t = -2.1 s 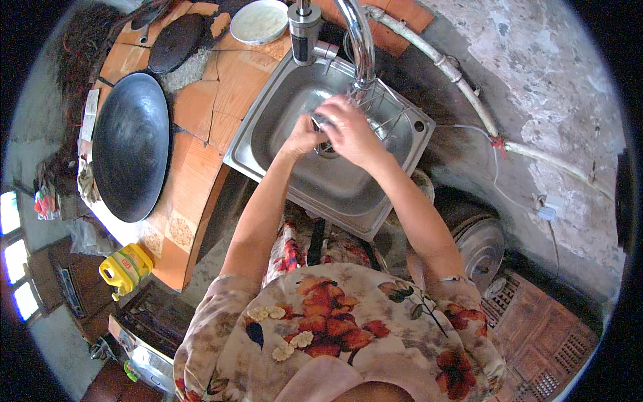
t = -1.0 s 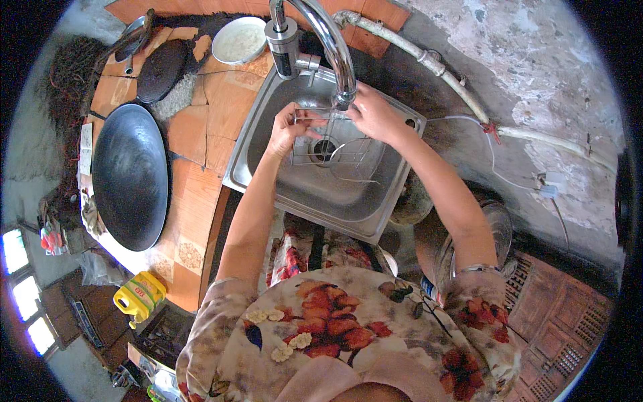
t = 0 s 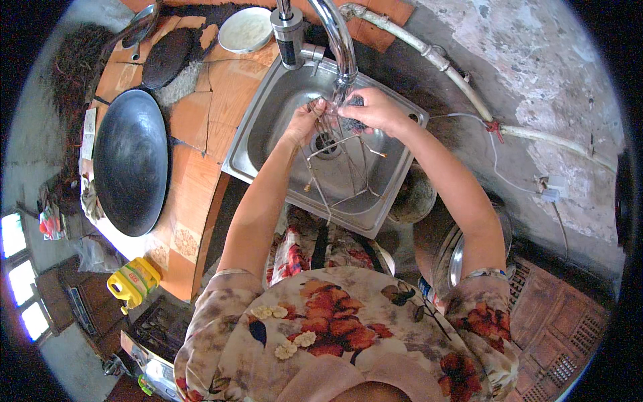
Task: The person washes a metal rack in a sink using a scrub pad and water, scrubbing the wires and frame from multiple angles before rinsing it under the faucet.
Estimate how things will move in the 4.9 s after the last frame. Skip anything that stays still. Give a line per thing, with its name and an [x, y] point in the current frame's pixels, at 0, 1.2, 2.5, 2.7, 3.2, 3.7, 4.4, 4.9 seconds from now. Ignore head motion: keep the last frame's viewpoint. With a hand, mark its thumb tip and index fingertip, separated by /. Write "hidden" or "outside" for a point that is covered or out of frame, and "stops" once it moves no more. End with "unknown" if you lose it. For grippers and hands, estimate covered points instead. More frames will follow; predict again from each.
metal wire rack: [342, 166] [348, 150] [327, 130] [337, 121] [331, 121] [332, 124] [335, 120] [348, 130]
steel wool scrub pad: [355, 111] [334, 90] [349, 99] [362, 125] [371, 105] [372, 104] [363, 118] [373, 157]
left hand: [322, 100]/[332, 105] [325, 96]/[330, 96] [334, 87]/[331, 90] [321, 74]/[332, 74] [310, 93]/[307, 90] [310, 133]/[309, 109] [316, 135]/[317, 124] [340, 144]/[341, 135]
right hand: [341, 112]/[345, 111] [326, 102]/[327, 91] [337, 104]/[341, 93] [350, 121]/[355, 116] [357, 107]/[360, 101] [358, 104]/[367, 95] [359, 121]/[355, 107] [385, 130]/[365, 143]

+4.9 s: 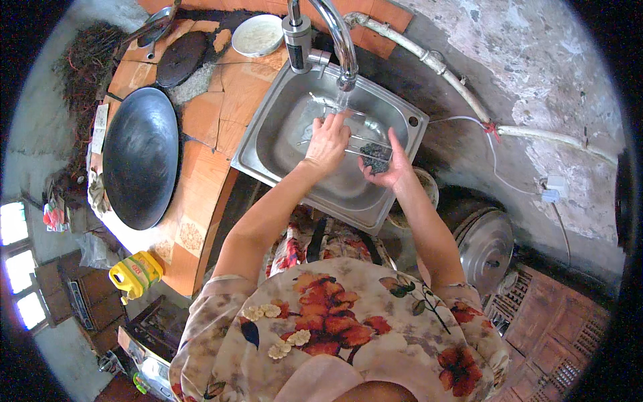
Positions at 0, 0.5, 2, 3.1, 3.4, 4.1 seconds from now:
metal wire rack: [352, 131] [342, 134] [326, 145] [335, 144] [291, 134] [308, 132]
steel wool scrub pad: [375, 157] [363, 164] [391, 127] [415, 148] [388, 123] [324, 88]
left hand: [343, 144]/[345, 135] [321, 105]/[316, 99] [302, 116]/[311, 113] [340, 115]/[341, 110] [329, 149]/[329, 135] [368, 121]/[366, 123]
right hand: [386, 131]/[367, 143] [369, 150]/[355, 152] [383, 131]/[387, 120] [410, 139]/[409, 139] [385, 111]/[380, 106] [318, 69]/[314, 76]

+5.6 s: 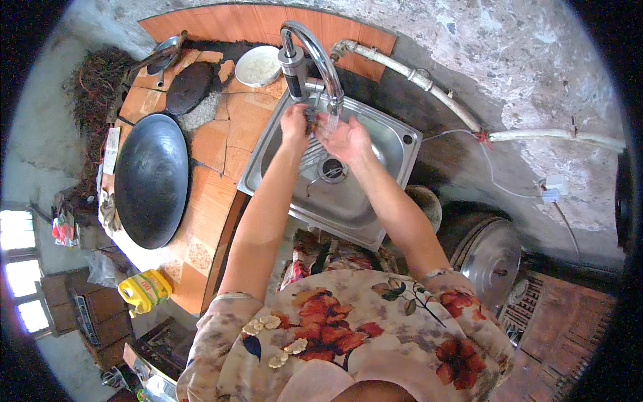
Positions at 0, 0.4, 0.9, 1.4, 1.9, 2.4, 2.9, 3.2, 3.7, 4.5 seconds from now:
metal wire rack: [320, 161] [320, 161] [320, 161] [320, 161] [320, 161] [320, 161] [319, 156] [339, 149] [346, 152] [353, 152]
steel wool scrub pad: [310, 119] [306, 130] [368, 129] [338, 127] [305, 123] [351, 130] [328, 124] [375, 128] [384, 140] [397, 157]
left hand: [302, 107]/[307, 106] [295, 122]/[308, 113] [365, 107]/[369, 115] [344, 132]/[329, 108] [298, 121]/[314, 111] [321, 114]/[325, 122] [310, 155]/[307, 141] [322, 128]/[323, 123] [338, 120]/[337, 118] [327, 128]/[335, 126]
right hand: [348, 114]/[321, 112] [305, 107]/[305, 112] [375, 121]/[368, 114] [356, 116]/[340, 112] [330, 117]/[325, 112] [348, 113]/[344, 107] [324, 105]/[323, 112] [359, 127]/[362, 115] [372, 125]/[375, 122] [393, 141]/[393, 147]

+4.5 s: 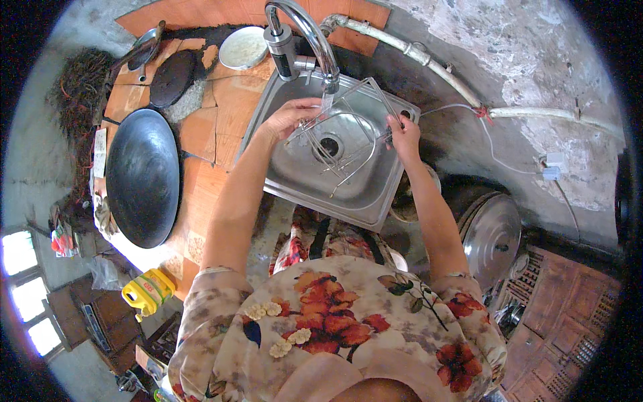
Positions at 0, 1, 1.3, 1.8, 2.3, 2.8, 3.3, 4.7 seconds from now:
metal wire rack: [347, 131] [350, 119] [351, 120] [333, 130] [328, 132] [338, 119] [348, 121] [306, 130]
steel wool scrub pad: [392, 133] [394, 128] [394, 130] [374, 139] [373, 145] [371, 152] [367, 161] [347, 112]
left hand: [317, 108]/[325, 105] [314, 123]/[316, 118] [315, 128]/[317, 116] [319, 124]/[309, 116] [325, 119]/[320, 101] [319, 141]/[319, 128] [311, 101]/[318, 107] [289, 121]/[284, 119]
right hand: [387, 117]/[387, 122] [390, 110]/[396, 115] [384, 118]/[390, 124] [366, 135]/[373, 134] [362, 126]/[369, 126] [367, 126]/[372, 132] [364, 138]/[371, 141] [338, 114]/[338, 103]

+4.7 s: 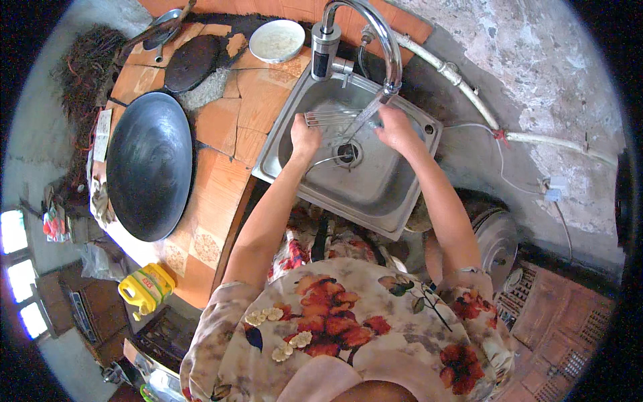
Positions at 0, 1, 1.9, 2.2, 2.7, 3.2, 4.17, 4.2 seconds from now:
metal wire rack: [337, 133] [354, 133] [362, 148] [366, 129] [387, 122] [379, 115] [387, 136] [389, 136]
steel wool scrub pad: [378, 120] hidden [371, 110] [388, 116] [420, 128] [403, 139] [380, 161] [380, 160]
left hand: [315, 121]/[310, 119] [345, 147]/[343, 145] [314, 129]/[323, 137] [343, 135]/[345, 139] [342, 105]/[357, 111] [361, 117]/[346, 100] [355, 136]/[354, 156] [355, 136]/[353, 156]
right hand: [369, 121]/[370, 110] [343, 106]/[336, 104] [365, 120]/[364, 114] [379, 114]/[379, 116] [412, 124]/[417, 123] [396, 131]/[402, 131] [394, 141]/[391, 145] [395, 140]/[390, 144]

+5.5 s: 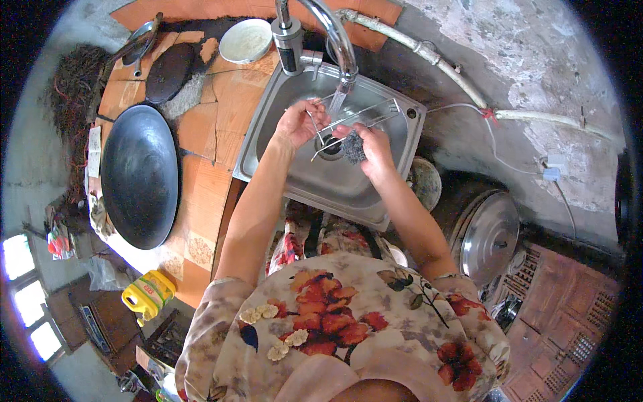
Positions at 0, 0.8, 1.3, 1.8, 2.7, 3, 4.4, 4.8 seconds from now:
metal wire rack: [350, 123] [347, 120] [344, 126] [362, 133] [345, 134] [345, 139] [349, 146] [357, 152]
steel wool scrub pad: [353, 147] [351, 153] [363, 164] [361, 142] [356, 102] [353, 107] [369, 113] [379, 136]
left hand: [316, 107]/[317, 105] [313, 112]/[312, 108] [285, 103]/[309, 117] [301, 101]/[322, 114] [291, 99]/[304, 124] [289, 102]/[314, 119] [318, 104]/[320, 93] [329, 117]/[332, 112]
right hand: [356, 125]/[349, 125] [353, 125]/[348, 128] [358, 136]/[355, 147] [319, 101]/[323, 103] [354, 104]/[348, 94] [352, 118]/[350, 100] [364, 104]/[366, 112] [373, 116]/[378, 127]

